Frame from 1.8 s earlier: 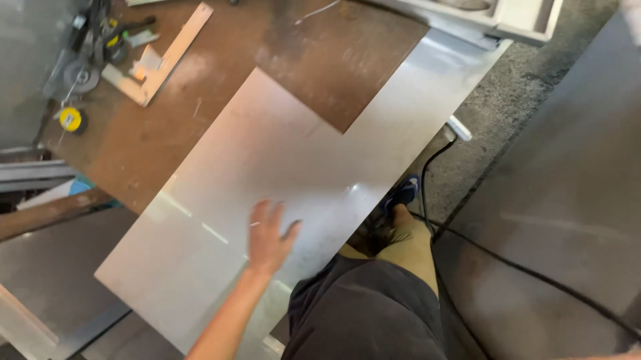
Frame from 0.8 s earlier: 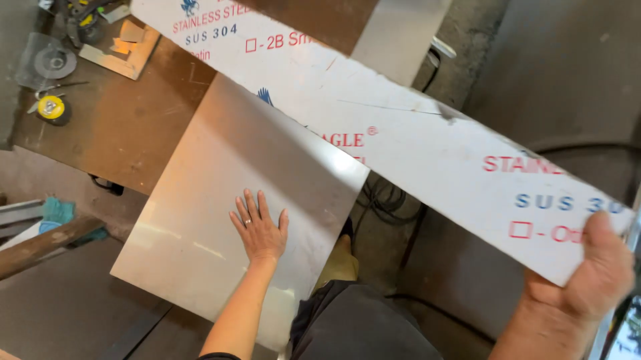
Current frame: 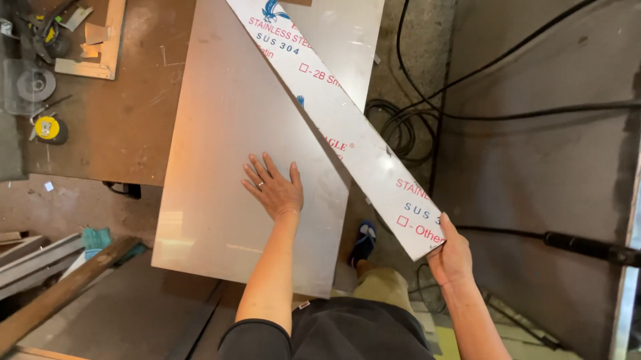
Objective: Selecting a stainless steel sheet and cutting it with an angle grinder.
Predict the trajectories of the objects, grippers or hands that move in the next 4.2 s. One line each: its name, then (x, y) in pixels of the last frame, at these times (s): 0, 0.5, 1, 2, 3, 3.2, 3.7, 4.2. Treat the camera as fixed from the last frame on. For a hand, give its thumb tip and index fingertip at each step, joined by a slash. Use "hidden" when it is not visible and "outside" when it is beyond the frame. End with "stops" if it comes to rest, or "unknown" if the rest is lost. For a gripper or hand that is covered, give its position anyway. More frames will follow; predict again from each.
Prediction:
large L-shaped stainless steel sheet: (268, 115) (268, 115) (268, 115) (305, 127) (331, 134) (319, 135) (315, 137) (270, 152)
narrow steel strip with white printed film: (325, 105) (351, 121) (373, 120) (329, 132) stops
left hand: (293, 166)/(263, 155) (297, 165)/(301, 165) (316, 163)/(309, 155) (228, 227)/(206, 228) (227, 216)/(221, 241) (210, 211)/(196, 220) (256, 267)/(256, 271) (193, 284)/(199, 294)
right hand: (443, 218)/(432, 212) (381, 251)/(364, 251) (418, 286)/(416, 297) (459, 282)/(452, 292) (398, 250)/(404, 263) (378, 256)/(384, 269) (364, 239)/(362, 244) (317, 269)/(318, 277)

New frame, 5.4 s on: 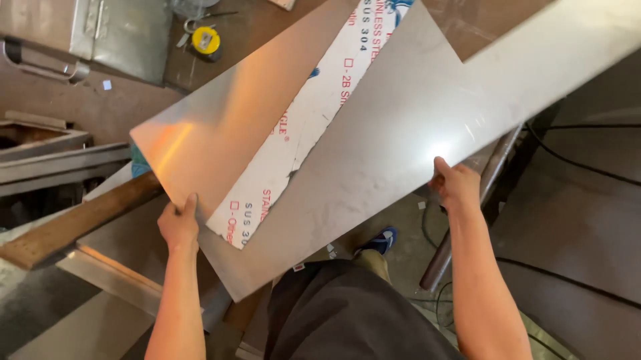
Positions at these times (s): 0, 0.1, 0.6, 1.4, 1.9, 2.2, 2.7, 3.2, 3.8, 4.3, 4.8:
large L-shaped stainless steel sheet: (335, 125) (329, 133) (327, 139) (329, 152) (359, 170) (368, 175) (329, 157) stops
narrow steel strip with white printed film: (330, 85) (330, 85) (330, 85) (330, 85) (352, 123) (361, 122) (350, 112) (358, 108) (368, 116) (378, 156) (368, 142)
left hand: (193, 194)/(190, 199) (188, 188)/(182, 201) (179, 177)/(176, 181) (205, 183)/(175, 177) (318, 192)/(293, 168) (319, 189)/(290, 163) (327, 175)/(297, 154) (342, 173)/(303, 143) (314, 159)/(317, 156) (295, 146)/(286, 148) (339, 123)/(329, 116)
right hand: (438, 156)/(440, 169) (433, 175)/(434, 188) (418, 190)/(417, 203) (421, 210)/(414, 224) (460, 214)/(449, 225) (460, 229)/(449, 236) (442, 238)/(435, 239) (417, 239)/(412, 241) (466, 218)/(465, 215) (532, 196)/(583, 173) (505, 235)/(507, 239)

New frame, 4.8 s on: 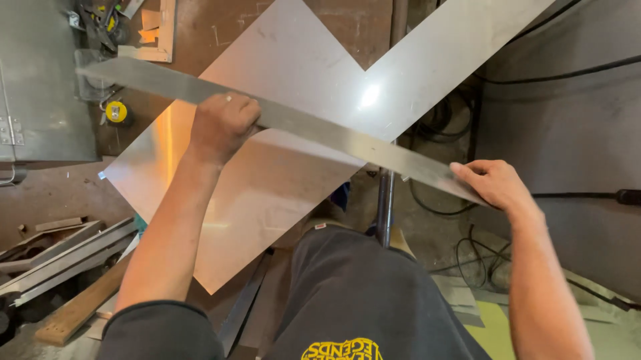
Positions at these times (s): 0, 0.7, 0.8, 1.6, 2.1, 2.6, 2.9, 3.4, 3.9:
narrow steel strip with white printed film: (295, 122) (318, 152) (320, 146) (298, 91) (297, 79) (292, 53) (289, 46) (298, 49) (326, 21)
left hand: (261, 113)/(248, 109) (303, 123)/(266, 115) (308, 115)/(268, 108) (321, 117)/(288, 96) (314, 103)/(280, 86) (304, 79)/(264, 68) (304, 81)/(265, 69) (313, 83)/(278, 69) (323, 88)/(290, 68)
right hand: (456, 165)/(463, 168) (446, 197)/(445, 211) (440, 199)/(440, 214) (406, 192)/(432, 179) (410, 199)/(413, 206) (410, 172)/(412, 172) (410, 181)/(409, 185) (407, 193)/(406, 198) (407, 186)/(406, 192)

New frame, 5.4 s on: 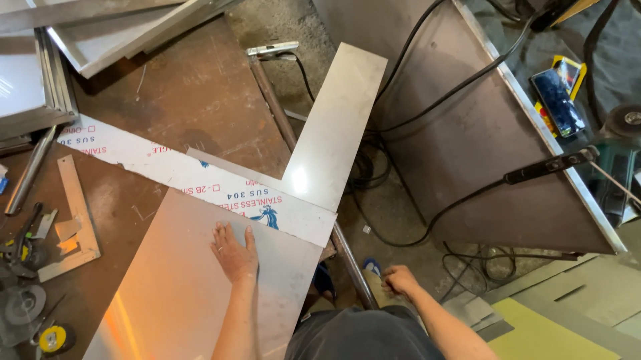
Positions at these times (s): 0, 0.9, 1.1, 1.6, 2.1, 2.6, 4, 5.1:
left hand: (249, 230)/(225, 225) (277, 252)/(245, 240) (282, 256)/(248, 241) (285, 271)/(257, 239) (285, 270)/(256, 238) (296, 280)/(250, 242) stops
right hand: (385, 281)/(381, 277) (377, 244)/(377, 250) (337, 243)/(350, 230) (336, 264)/(356, 223) (336, 267)/(355, 224) (339, 253)/(350, 233) stops

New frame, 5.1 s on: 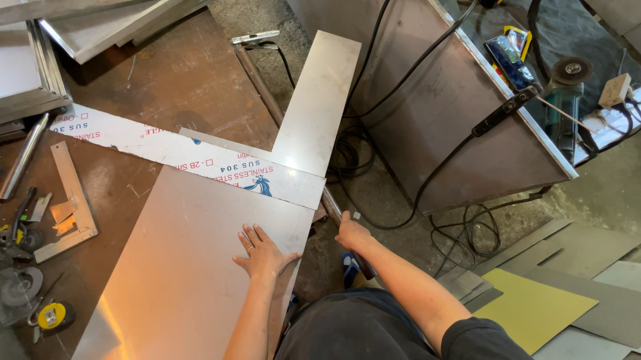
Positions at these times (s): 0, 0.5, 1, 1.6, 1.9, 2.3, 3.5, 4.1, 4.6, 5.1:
left hand: (302, 257)/(253, 226) (303, 257)/(254, 226) (303, 256)/(255, 223) (306, 254)/(258, 222) (303, 254)/(256, 223) (309, 248)/(260, 217) (239, 185)/(205, 186) (239, 162)/(205, 168) (241, 163)/(207, 169) (242, 165)/(209, 172)
right hand: (337, 237)/(348, 218) (337, 237)/(348, 217) (337, 236)/(349, 218) (342, 237)/(353, 219) (341, 237)/(352, 219) (343, 229)/(354, 211) (297, 145)/(302, 111) (264, 84)/(268, 76) (252, 73)/(259, 65) (275, 108)/(279, 95)

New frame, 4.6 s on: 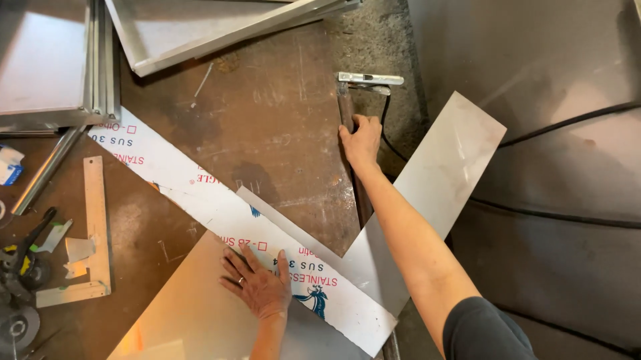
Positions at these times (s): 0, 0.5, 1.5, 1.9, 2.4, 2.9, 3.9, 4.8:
left hand: (283, 255)/(239, 246) (283, 256)/(240, 248) (281, 254)/(239, 247) (281, 255)/(239, 246) (281, 256)/(238, 246) (280, 254)/(239, 243) (278, 305)/(247, 284) outside/(294, 359)
right hand: (342, 128)/(355, 119) (351, 191)/(362, 177) (321, 187)/(342, 161) (327, 189)/(347, 158) (329, 186)/(356, 150) (327, 195)/(349, 157) (417, 333)/(417, 329) (410, 346)/(405, 341)

